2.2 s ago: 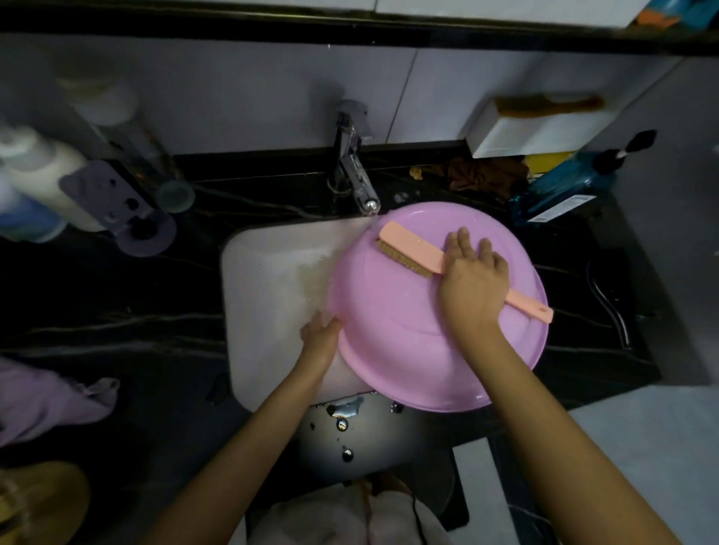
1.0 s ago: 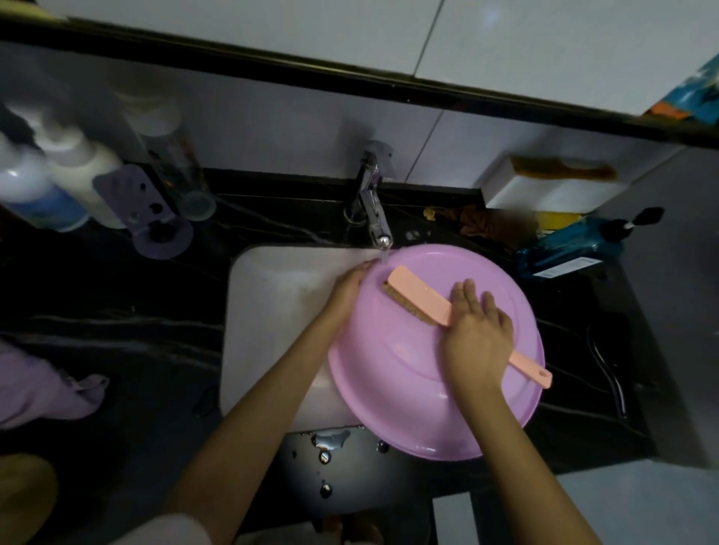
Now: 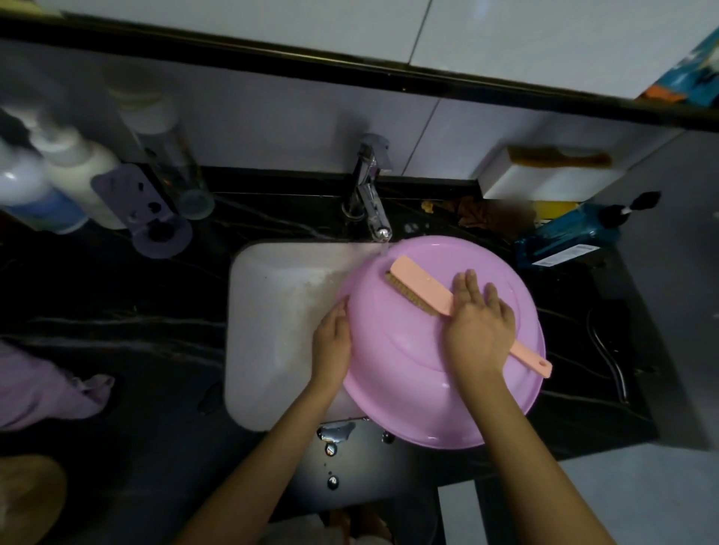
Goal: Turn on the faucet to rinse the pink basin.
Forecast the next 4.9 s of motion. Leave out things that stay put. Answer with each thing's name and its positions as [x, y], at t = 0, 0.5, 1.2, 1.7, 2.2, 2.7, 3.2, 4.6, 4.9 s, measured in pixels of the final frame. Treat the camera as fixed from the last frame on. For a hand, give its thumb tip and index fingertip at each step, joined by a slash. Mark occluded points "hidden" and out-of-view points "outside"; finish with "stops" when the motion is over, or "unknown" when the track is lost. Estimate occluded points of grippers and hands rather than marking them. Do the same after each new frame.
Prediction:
pink plastic basin: [440, 342] [455, 351] [440, 341] [442, 342] [445, 341] [445, 341] [436, 343] [336, 344] [326, 346]
peach long-handled scrub brush: [465, 316] [482, 326] [481, 315] [480, 316] [478, 316] [480, 315] [480, 313] [407, 285] [397, 277]
left hand: [346, 317]/[351, 300] [348, 314]/[350, 333] [371, 259]/[381, 260] [377, 268]/[388, 271] [381, 271]/[393, 275] [362, 285]/[376, 286] [342, 319]/[347, 325] [235, 329]/[234, 334] [222, 338]/[221, 343]
right hand: [460, 312]/[465, 277] [479, 320]/[485, 286] [473, 320]/[467, 283] [473, 315]/[467, 283] [473, 317]/[467, 282] [476, 313]/[470, 282] [474, 306]/[465, 276] [405, 275]/[395, 253] [394, 269]/[384, 246]

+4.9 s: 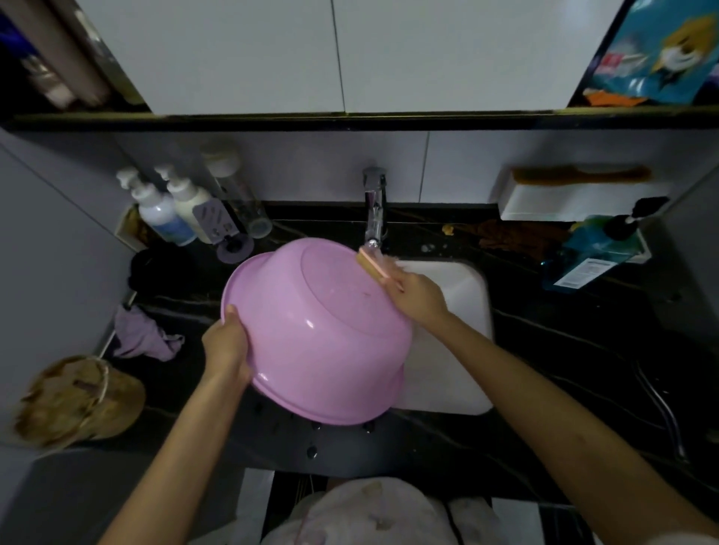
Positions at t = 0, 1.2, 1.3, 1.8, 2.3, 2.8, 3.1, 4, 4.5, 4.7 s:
pink plastic basin: [317, 330] [308, 329] [307, 329] [311, 344] [376, 336] [401, 285] [388, 274] [255, 294] [286, 349] [302, 362]
peach long-handled scrub brush: [393, 284] [465, 328] [469, 331] [435, 332] [506, 335] [565, 281] [553, 303] [433, 326] [426, 320] [438, 317]
left hand: [231, 304]/[239, 313] [213, 321]/[221, 330] [208, 330]/[221, 338] [215, 347]/[231, 347] [280, 355]/[290, 351] [289, 353]/[327, 334] [301, 299]/[302, 307] [159, 383]/[168, 409] [189, 409]/[186, 438] [201, 412]/[199, 437]
right hand: [387, 276]/[385, 257] [435, 313]/[438, 306] [445, 321]/[443, 319] [414, 312]/[409, 316] [475, 307]/[475, 313] [539, 238]/[539, 251] [526, 252]/[518, 270] [412, 313]/[417, 323] [400, 304]/[406, 312] [410, 310]/[405, 309]

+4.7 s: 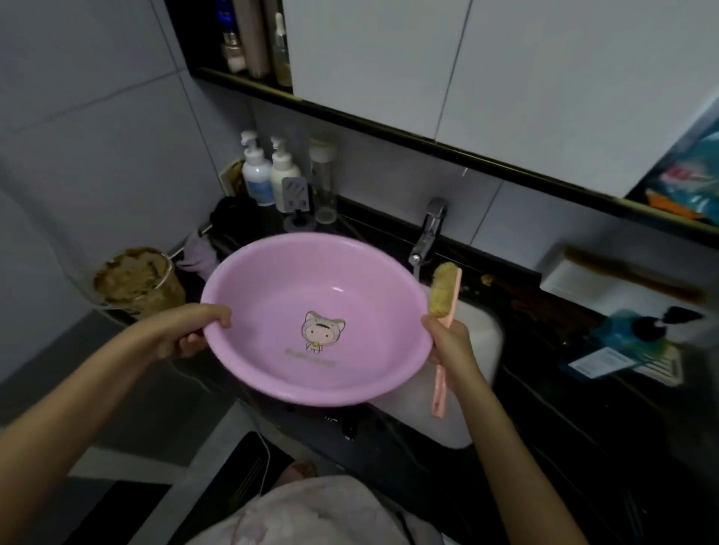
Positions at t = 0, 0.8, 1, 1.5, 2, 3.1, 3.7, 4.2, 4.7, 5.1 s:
pink plastic basin: [317, 319] [407, 333] [423, 332] [411, 330] [342, 297] [387, 318] [463, 310] [460, 276] [465, 262] [458, 302]
peach long-handled scrub brush: [444, 336] [540, 323] [560, 325] [551, 357] [446, 332] [498, 335] [546, 381] [486, 339] [457, 337] [541, 393]
left hand: [226, 321]/[218, 336] [326, 325]/[308, 335] [344, 331]/[328, 339] [340, 293]/[330, 302] [274, 266]/[279, 263] [313, 297]/[305, 308] [379, 298]/[384, 282] [412, 237]/[435, 205] [407, 239]/[432, 216] [381, 322]/[385, 309]
right hand: [422, 321]/[418, 318] [520, 298]/[525, 297] [538, 298]/[543, 301] [533, 327]/[535, 331] [432, 316]/[424, 320] [475, 316]/[480, 319] [522, 347]/[522, 349] [482, 312]/[487, 341] [459, 336]/[466, 333] [516, 351]/[513, 352]

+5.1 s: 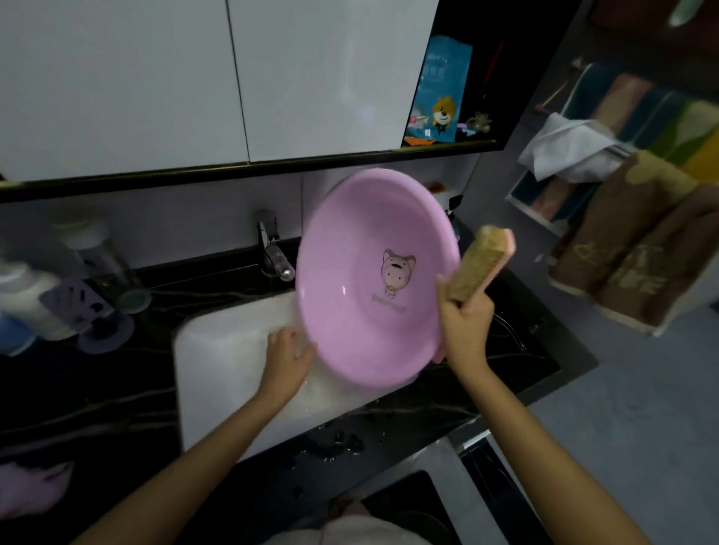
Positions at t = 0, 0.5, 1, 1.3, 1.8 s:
pink plastic basin: [377, 278] [316, 344] [272, 366] [290, 356] [312, 354]
peach long-handled scrub brush: [471, 291] [433, 348] [396, 306] [421, 319] [434, 324]
left hand: [310, 344]/[300, 332] [258, 394]/[258, 375] [208, 431]/[203, 408] [236, 425]/[230, 412] [273, 414]/[267, 404]
right hand: [438, 279]/[437, 281] [402, 337]/[407, 341] [392, 311]/[388, 283] [416, 310]/[416, 309] [429, 315]/[429, 322]

